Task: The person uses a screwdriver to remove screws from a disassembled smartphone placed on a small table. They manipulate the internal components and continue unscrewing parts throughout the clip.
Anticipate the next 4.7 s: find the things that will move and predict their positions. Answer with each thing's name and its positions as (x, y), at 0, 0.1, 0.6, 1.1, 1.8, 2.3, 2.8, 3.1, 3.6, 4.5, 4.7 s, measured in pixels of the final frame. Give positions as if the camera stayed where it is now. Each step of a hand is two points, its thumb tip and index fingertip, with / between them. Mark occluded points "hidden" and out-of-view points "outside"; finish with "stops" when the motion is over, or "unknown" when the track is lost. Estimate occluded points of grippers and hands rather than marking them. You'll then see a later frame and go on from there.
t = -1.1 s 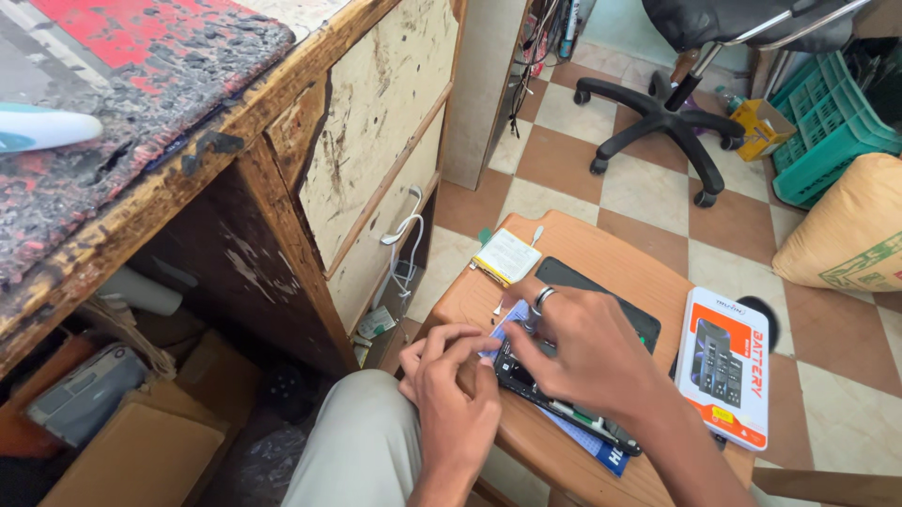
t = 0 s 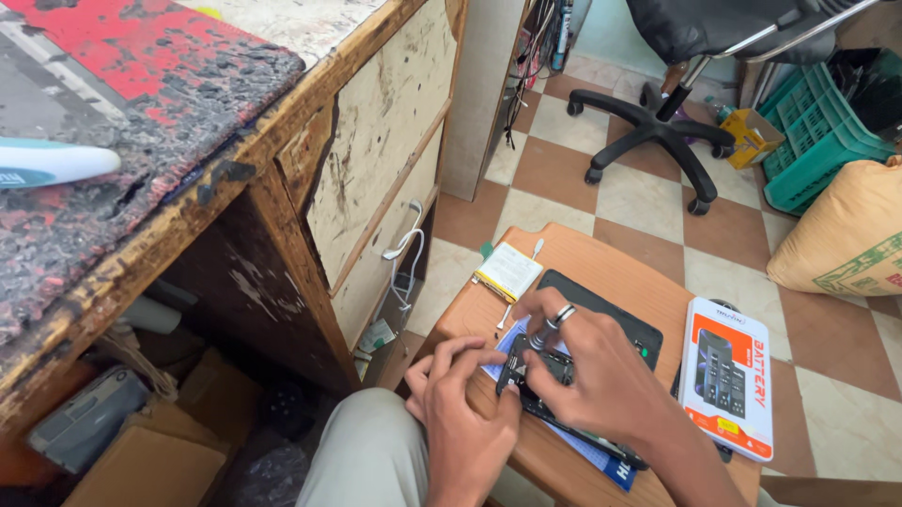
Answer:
silver-gray precision screwdriver: (543, 335) (544, 338) (545, 343) (544, 342) (598, 385) (627, 384) (620, 381) (624, 382) (623, 385) (631, 390) (632, 392)
left hand: (513, 394)/(504, 354) (514, 395)/(504, 356) (515, 396)/(505, 360) (513, 395)/(504, 357) (502, 385)/(502, 356) (545, 400)/(538, 363) (551, 400)/(547, 387) (548, 399)/(542, 389) (547, 401)/(541, 395) stops
right hand: (518, 354)/(522, 318) (516, 353)/(528, 321) (516, 353)/(528, 322) (519, 348)/(545, 325) (567, 372)/(613, 371) (615, 359)/(660, 365) (600, 362)/(644, 367) (603, 364)/(647, 367) (601, 366)/(646, 370) (591, 375)/(635, 374) (592, 376)/(638, 377)

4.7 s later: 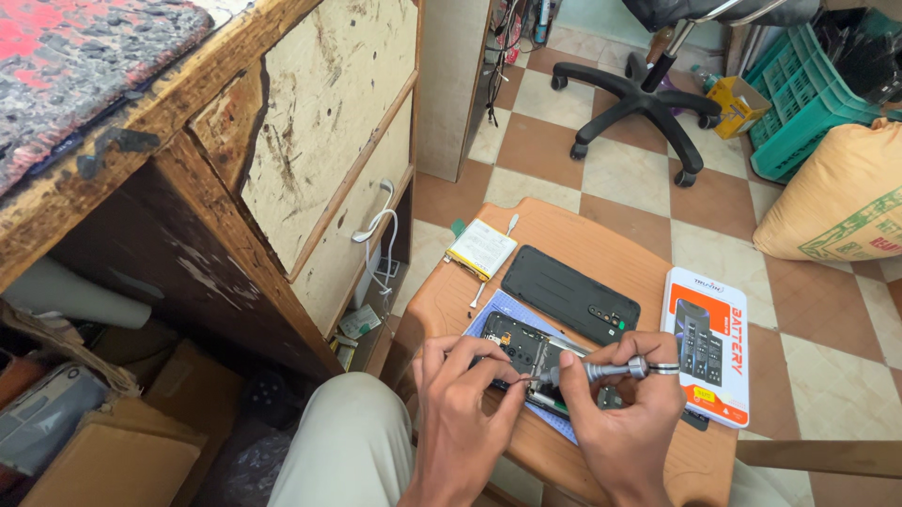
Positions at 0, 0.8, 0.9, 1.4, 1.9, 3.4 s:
silver-gray precision screwdriver: (607, 370) (579, 351) (575, 347) (564, 347) (534, 329) (527, 349)
left hand: (520, 388)/(513, 381) (512, 375)/(509, 364) (503, 374)/(509, 362) (497, 372)/(508, 362) (497, 371)/(505, 356) (500, 378)/(482, 314)
right hand: (567, 356)/(613, 355) (546, 352)/(584, 337) (543, 350)/(578, 334) (535, 354)/(563, 335) (515, 341)/(510, 302) (508, 349)/(516, 308)

